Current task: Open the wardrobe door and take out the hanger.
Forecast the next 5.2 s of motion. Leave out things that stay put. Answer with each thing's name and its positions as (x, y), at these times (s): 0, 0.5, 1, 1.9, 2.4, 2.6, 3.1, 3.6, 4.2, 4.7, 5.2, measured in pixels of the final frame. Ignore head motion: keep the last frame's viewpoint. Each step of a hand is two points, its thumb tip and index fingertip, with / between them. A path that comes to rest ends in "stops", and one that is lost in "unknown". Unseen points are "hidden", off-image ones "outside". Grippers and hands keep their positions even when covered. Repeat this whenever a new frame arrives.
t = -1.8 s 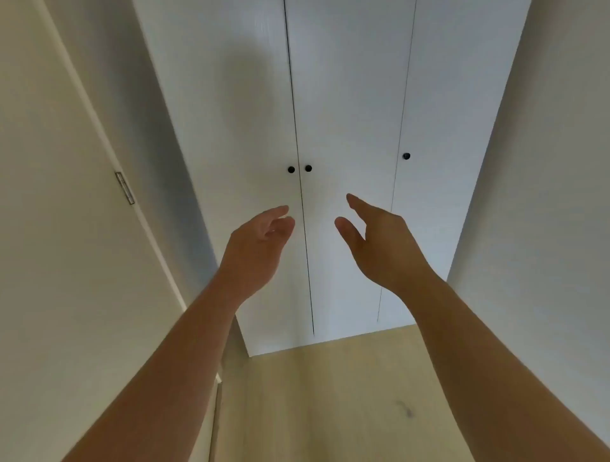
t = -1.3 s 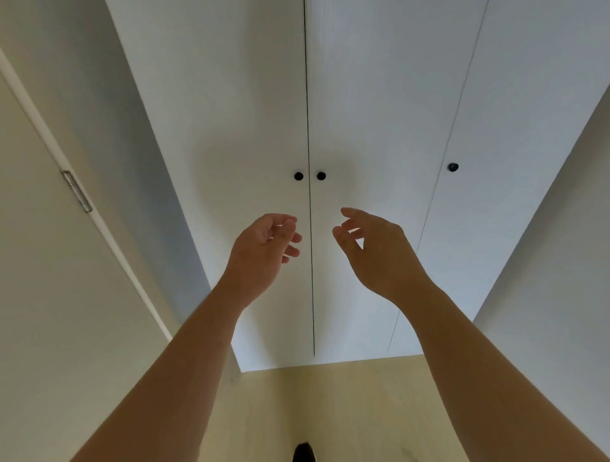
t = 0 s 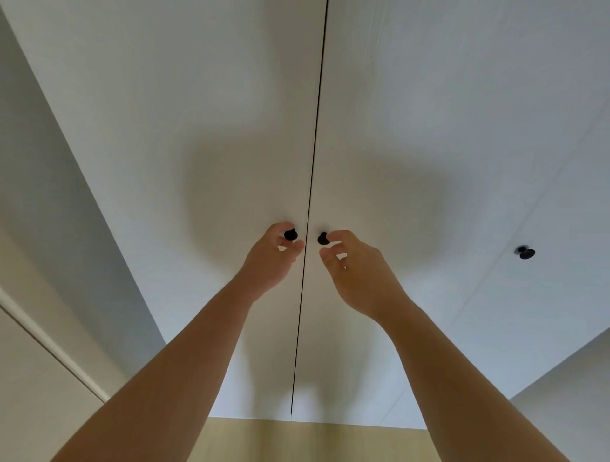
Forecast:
white wardrobe door with black knob: (200, 191) (201, 202) (204, 221) outside outside outside (121, 295) stops
white wardrobe door with black knob: (419, 200) (419, 200) (419, 200) (419, 200) (419, 200) (419, 200) (419, 200) (419, 200) (409, 211) (419, 239) (485, 279)
left hand: (301, 240)/(295, 226) (278, 270)/(293, 244) (250, 317)/(265, 289) outside outside outside (68, 283)/(59, 281) (280, 207)/(292, 206) (304, 212)/(314, 233) (327, 255)/(336, 274) (434, 364)/(440, 390)
right hand: (325, 247)/(326, 235) (321, 246)/(320, 237) (276, 273)/(276, 279) outside outside outside (117, 297)/(99, 299) (324, 223)/(311, 223) (322, 242)/(317, 251) (345, 289)/(341, 301) (462, 424)/(455, 433)

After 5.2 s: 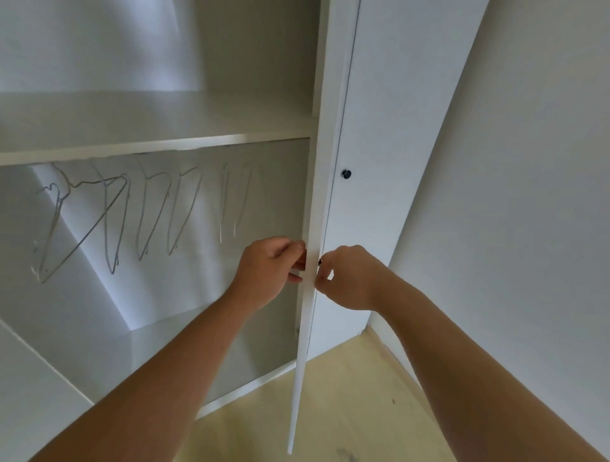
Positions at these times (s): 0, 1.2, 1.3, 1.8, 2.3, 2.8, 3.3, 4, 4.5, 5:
white wardrobe door with black knob: (321, 191) (386, 198) (387, 197) (335, 281) stops
white wire hanger: (46, 219) (46, 219) (46, 219) (46, 219) (46, 219) (46, 219) (42, 215) (31, 215) (24, 258) (152, 357)
left hand: (297, 244)/(306, 259) (412, 237)/(418, 230) (418, 235)/(424, 227) (405, 245)/(403, 241) (157, 272)/(168, 275) (21, 257)/(26, 264) (46, 251)/(55, 257) (21, 258)/(44, 256) outside/(26, 300) (104, 317)/(99, 338)
right hand: (323, 273)/(324, 284) (441, 282)/(444, 261) (445, 281)/(453, 258) (425, 282)/(422, 262) (198, 279)/(194, 266) (96, 272)/(98, 261) (137, 261)/(139, 253) (131, 266)/(133, 256) (127, 300)/(128, 288) (178, 334)/(175, 321)

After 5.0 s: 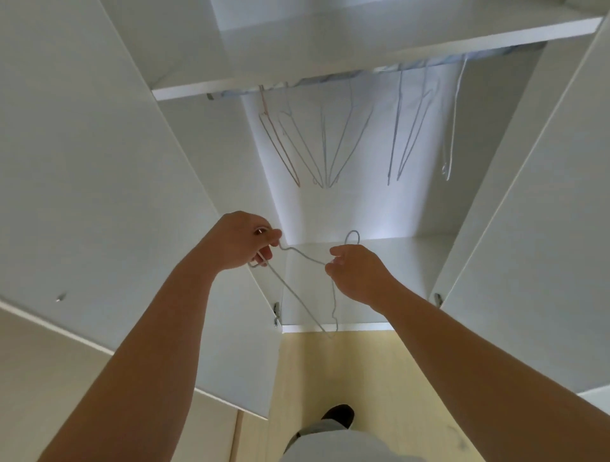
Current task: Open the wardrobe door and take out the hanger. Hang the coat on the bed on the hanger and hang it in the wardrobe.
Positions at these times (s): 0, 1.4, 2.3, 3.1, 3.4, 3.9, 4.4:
right hand: (330, 264)/(328, 251) outside unknown

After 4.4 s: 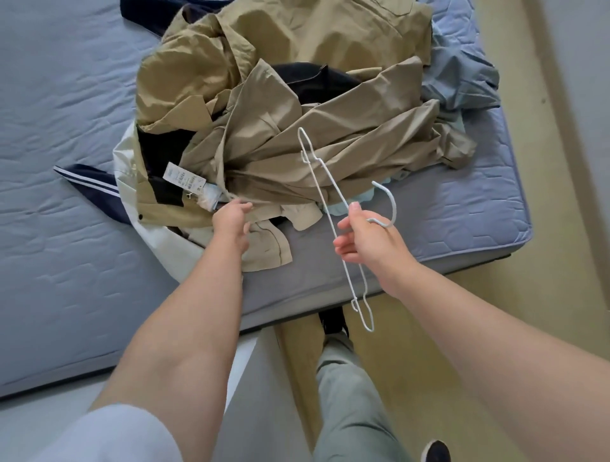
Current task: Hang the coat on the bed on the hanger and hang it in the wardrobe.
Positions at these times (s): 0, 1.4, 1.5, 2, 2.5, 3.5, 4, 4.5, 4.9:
white wire hanger: (343, 227) hidden hidden hidden hidden hidden outside outside hidden
brown zip-up hooded jacket: (315, 148) outside outside outside outside outside outside outside (568, 248)

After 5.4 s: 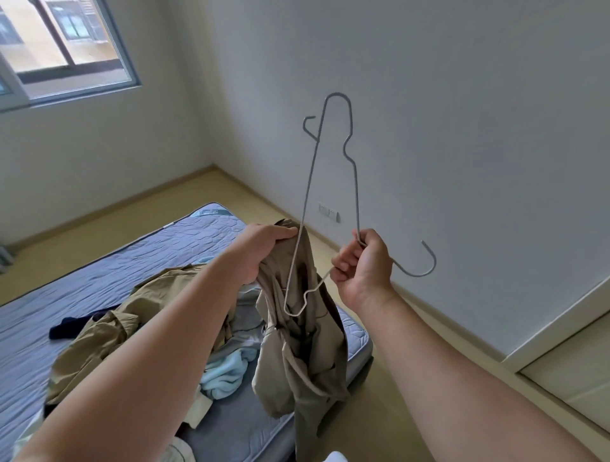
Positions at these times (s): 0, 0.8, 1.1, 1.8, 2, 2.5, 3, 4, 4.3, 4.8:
white wire hanger: (332, 214) (305, 263) (307, 264) (323, 250) (330, 257) (344, 260) (363, 273) (398, 252) (401, 249) (375, 245)
brown zip-up hooded jacket: (300, 329) (280, 300) (284, 305) (329, 321) (338, 328) (342, 334) (354, 338) (381, 319) (378, 317) (363, 317)
left hand: (300, 234)/(291, 245) (236, 190)/(237, 184) (237, 185)/(238, 181) (307, 256)/(303, 245) (314, 266)/(306, 249) (311, 264)/(309, 241) (297, 263)/(335, 269) (366, 242)/(382, 229) (363, 238)/(380, 218) (345, 235)/(359, 228)
right hand: (352, 238)/(365, 256) (338, 260)/(334, 274) (316, 244)/(320, 272) (317, 210)/(321, 246) (324, 215)/(329, 251) (339, 219)/(342, 255) (366, 238)/(378, 270) (383, 261)/(400, 241) (432, 279)/(435, 227) (461, 265)/(450, 255)

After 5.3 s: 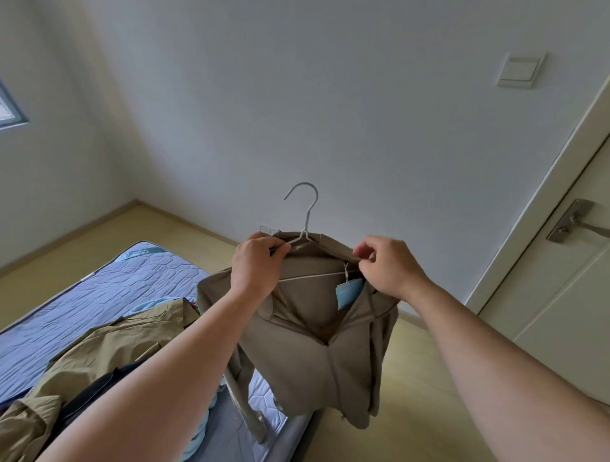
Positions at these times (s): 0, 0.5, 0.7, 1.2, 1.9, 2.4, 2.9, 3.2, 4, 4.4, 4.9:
white wire hanger: (305, 252) (316, 232) (327, 225) (409, 234) (564, 268) outside outside outside outside outside outside
brown zip-up hooded jacket: (310, 329) (313, 296) (324, 289) (389, 303) (545, 340) outside outside outside outside outside outside
left hand: (286, 242)/(284, 243) (298, 225)/(299, 224) (309, 219)/(310, 218) (393, 222)/(394, 220) (546, 253)/(543, 251) outside outside outside outside outside outside
right hand: (365, 258)/(355, 255) (381, 267)/(382, 267) (386, 271)/(392, 273) (438, 256)/(439, 272) outside outside outside outside outside outside outside

